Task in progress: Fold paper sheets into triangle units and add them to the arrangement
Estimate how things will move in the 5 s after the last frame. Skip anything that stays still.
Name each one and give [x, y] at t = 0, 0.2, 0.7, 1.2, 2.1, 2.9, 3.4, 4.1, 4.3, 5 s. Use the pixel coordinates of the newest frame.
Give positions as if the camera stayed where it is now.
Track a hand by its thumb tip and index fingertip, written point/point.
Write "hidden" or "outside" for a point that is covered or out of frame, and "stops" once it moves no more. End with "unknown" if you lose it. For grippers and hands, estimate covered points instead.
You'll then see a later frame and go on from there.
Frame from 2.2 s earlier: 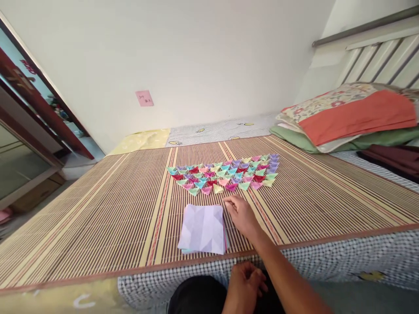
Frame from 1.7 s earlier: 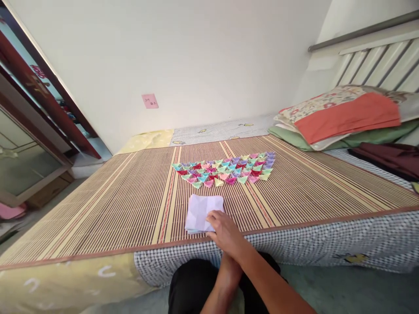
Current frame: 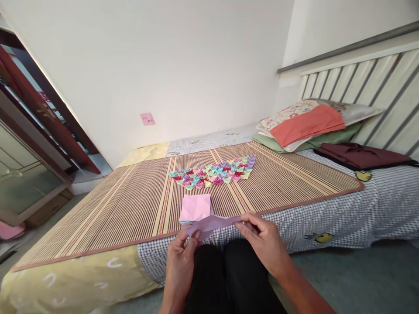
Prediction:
lavender paper sheet: [213, 225] [215, 227] [207, 224] [199, 240] [206, 241] [208, 236] [215, 226] [206, 236] [201, 233] [194, 234]
left hand: [201, 230]/[203, 228] [202, 234]/[203, 228] [203, 248]/[192, 223] [203, 243]/[198, 238] [221, 236]/[214, 223] [202, 236]/[202, 232] [196, 239]/[200, 233] [179, 233]/[184, 231] [199, 241]/[201, 241] [199, 233]/[200, 241]
right hand: [236, 223]/[237, 229] [232, 224]/[232, 233] [232, 230]/[233, 237] [224, 236]/[233, 249] [226, 232]/[233, 241] [226, 228]/[229, 236] [230, 223]/[232, 229] [223, 228]/[226, 236] [217, 226]/[222, 233] [214, 218]/[217, 225]

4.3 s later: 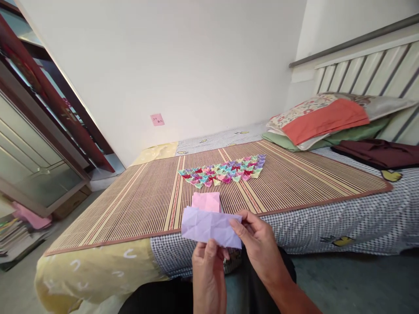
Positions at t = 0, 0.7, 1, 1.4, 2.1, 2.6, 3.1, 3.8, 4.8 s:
lavender paper sheet: [211, 228] [205, 228] [207, 229] [213, 225] [212, 226] [199, 230] [197, 223] [191, 190] [191, 176]
left hand: [210, 234]/[212, 235] [210, 227]/[211, 235] [210, 227]/[214, 242] [187, 228]/[193, 227] [176, 224]/[182, 213] [207, 224]/[209, 222] [199, 220]/[200, 219] [197, 186]/[197, 185] [188, 174]/[184, 170]
right hand: [228, 221]/[233, 228] [225, 212]/[228, 220] [222, 218]/[227, 223] [226, 217]/[231, 225] [228, 216]/[233, 226] [214, 227]/[221, 228] [211, 229]/[219, 235] [206, 186]/[214, 192] [203, 172]/[207, 176]

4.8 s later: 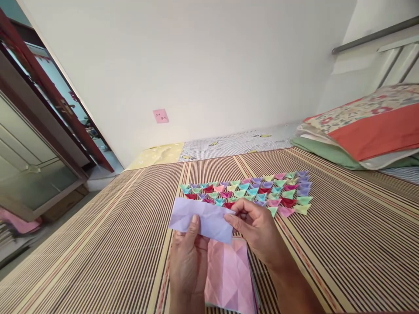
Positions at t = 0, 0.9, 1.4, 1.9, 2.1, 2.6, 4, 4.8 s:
lavender paper sheet: [202, 219] [195, 217] [191, 217] [194, 221] [192, 214] [194, 212] [188, 214] [190, 212]
left hand: [196, 213]/[189, 202] [197, 215]/[193, 204] [190, 217]/[185, 204] [196, 219]/[191, 206] [198, 218]/[196, 209] [200, 217]/[201, 215] [196, 215]/[191, 207] [189, 219]/[185, 211]
right hand: [224, 213]/[231, 221] [219, 213]/[225, 220] [212, 227]/[220, 241] [216, 229]/[204, 229] [210, 219]/[209, 228] [216, 213]/[219, 226] [217, 207]/[219, 221] [214, 219]/[222, 231]

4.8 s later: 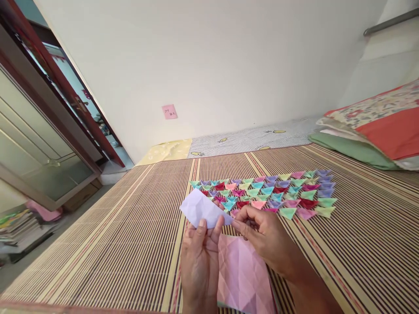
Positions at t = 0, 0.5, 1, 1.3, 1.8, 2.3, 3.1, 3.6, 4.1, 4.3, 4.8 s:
lavender paper sheet: [204, 210] [216, 212] [223, 212] [231, 207] [229, 208] [241, 243] [225, 234] [243, 257] [253, 270] [254, 271] [215, 229]
left hand: [203, 217]/[199, 210] [216, 223]/[210, 200] [214, 220]/[215, 227] [220, 223]/[218, 220] [207, 216]/[218, 229] [227, 225]/[230, 229] [225, 227]/[227, 228] [248, 241]/[248, 256] [248, 244]/[242, 274] [247, 242]/[245, 270] [208, 220]/[213, 226]
right hand: [231, 220]/[239, 232] [229, 223]/[226, 221] [231, 216]/[234, 224] [235, 212]/[235, 217] [234, 213]/[236, 220] [236, 224]/[232, 220] [225, 224]/[225, 222] [232, 225]/[237, 240] [229, 226]/[233, 238] [242, 212]/[237, 220] [228, 217]/[229, 228]

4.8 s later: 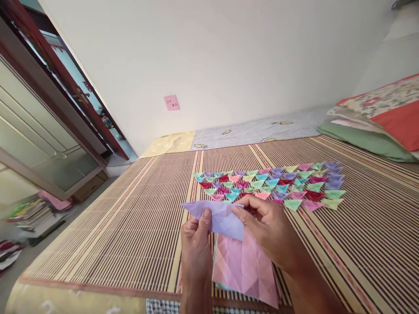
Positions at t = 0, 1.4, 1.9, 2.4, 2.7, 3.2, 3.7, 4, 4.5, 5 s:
lavender paper sheet: [219, 218] [218, 220] [218, 221] [219, 221] [219, 220] [219, 217] [221, 217] [221, 219] [229, 225] [249, 197]
left hand: [212, 209]/[217, 215] [221, 216]/[228, 222] [224, 214]/[229, 230] [224, 217]/[231, 223] [225, 214]/[229, 226] [226, 210]/[229, 215] [225, 212]/[231, 216] [228, 213]/[236, 223] [241, 221]/[240, 240] [221, 212]/[227, 217]
right hand: [232, 206]/[233, 217] [228, 211]/[233, 222] [229, 212]/[235, 225] [230, 212]/[234, 223] [231, 211]/[237, 223] [244, 201]/[248, 207] [229, 210]/[237, 218] [239, 203]/[254, 220] [234, 216]/[238, 226] [253, 193]/[256, 204]

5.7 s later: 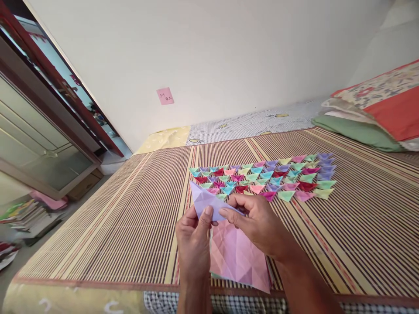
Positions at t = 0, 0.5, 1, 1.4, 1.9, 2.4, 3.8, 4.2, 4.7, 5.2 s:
lavender paper sheet: [211, 204] [216, 214] [232, 221] [233, 222] [232, 215] [228, 219] [217, 220] [215, 223] [209, 225] [212, 223]
left hand: [211, 206]/[213, 210] [213, 211]/[217, 221] [228, 218]/[232, 224] [222, 219]/[224, 229] [214, 205]/[220, 219] [215, 202]/[221, 223] [213, 205]/[218, 210] [217, 207]/[217, 214] [210, 207]/[211, 223] [217, 213]/[214, 222]
right hand: [219, 208]/[232, 222] [241, 199]/[243, 210] [232, 209]/[227, 213] [232, 211]/[236, 218] [224, 204]/[230, 213] [229, 206]/[220, 210] [219, 202]/[219, 205] [224, 198]/[227, 213] [218, 208]/[221, 218] [213, 208]/[214, 213]

